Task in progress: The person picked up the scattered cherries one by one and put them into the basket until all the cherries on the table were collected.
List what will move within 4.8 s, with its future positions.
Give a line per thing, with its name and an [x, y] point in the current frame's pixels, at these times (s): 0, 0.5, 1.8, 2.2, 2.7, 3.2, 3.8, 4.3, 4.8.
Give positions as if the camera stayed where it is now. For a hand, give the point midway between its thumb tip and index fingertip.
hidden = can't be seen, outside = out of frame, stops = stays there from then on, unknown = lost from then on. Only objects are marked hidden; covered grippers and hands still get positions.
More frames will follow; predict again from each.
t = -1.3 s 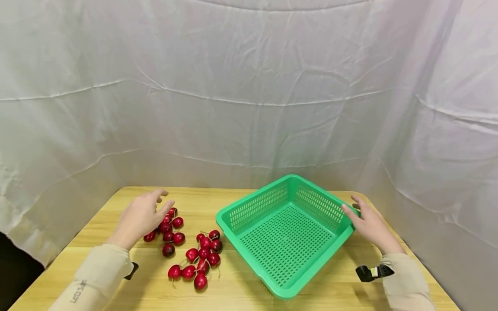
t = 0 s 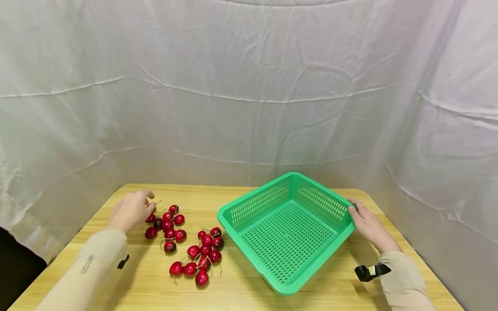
red cherry: hidden hidden hidden hidden hidden [169, 203] [191, 195] [213, 197] [228, 203]
left hand: [156, 202] [163, 201] [163, 205] [161, 202] [161, 202] [171, 196] [193, 189] [216, 192] [231, 198]
right hand: [351, 202] [351, 203] [350, 204] [350, 204] [350, 204] [351, 204] [352, 204] [354, 210] [353, 219]

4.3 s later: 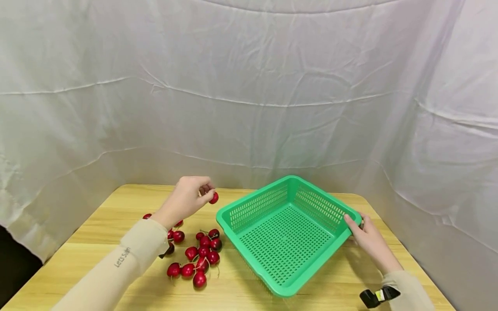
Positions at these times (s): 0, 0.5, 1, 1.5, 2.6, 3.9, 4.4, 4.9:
red cherry: [213, 198] [228, 204] [241, 213] [251, 227] [260, 242] [265, 254] stops
left hand: [216, 193] [231, 199] [244, 209] [255, 222] [262, 237] [256, 227] [231, 215] [196, 210]
right hand: [352, 214] [350, 222] stops

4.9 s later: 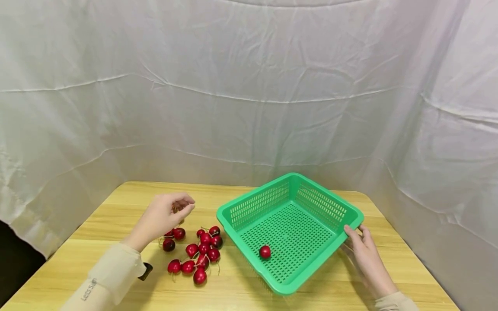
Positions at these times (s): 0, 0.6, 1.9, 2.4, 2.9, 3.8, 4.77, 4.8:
left hand: [196, 207] [168, 214] [134, 240] [133, 242] [133, 243] [136, 243] [134, 238] [134, 238]

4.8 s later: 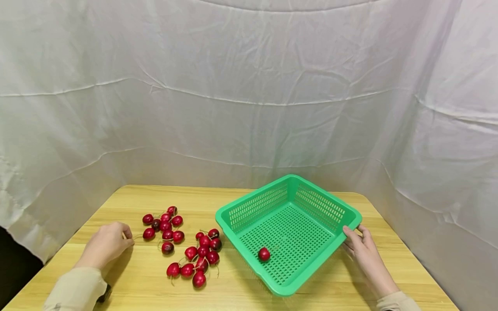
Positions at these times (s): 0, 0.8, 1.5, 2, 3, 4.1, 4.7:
red cherry: [149, 234] [150, 234] [147, 234] [164, 220] [226, 207] [250, 227] [250, 235]
left hand: [133, 241] [133, 241] [139, 229] [156, 216] [219, 201] [249, 217] [250, 223]

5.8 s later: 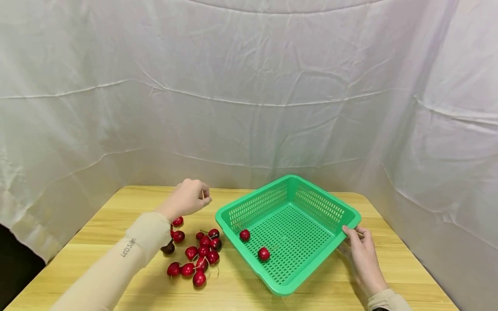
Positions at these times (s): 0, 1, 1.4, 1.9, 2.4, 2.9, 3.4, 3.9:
left hand: [210, 201] [163, 207] [157, 213] stops

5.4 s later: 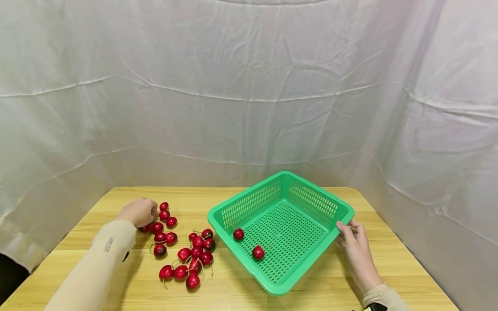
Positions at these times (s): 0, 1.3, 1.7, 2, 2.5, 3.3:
pair of red cherries: [164, 212] [167, 210] [170, 204] [174, 199] [189, 190] [219, 185]
left hand: [153, 217] [154, 211] [158, 205] [164, 200] [180, 192] [207, 187]

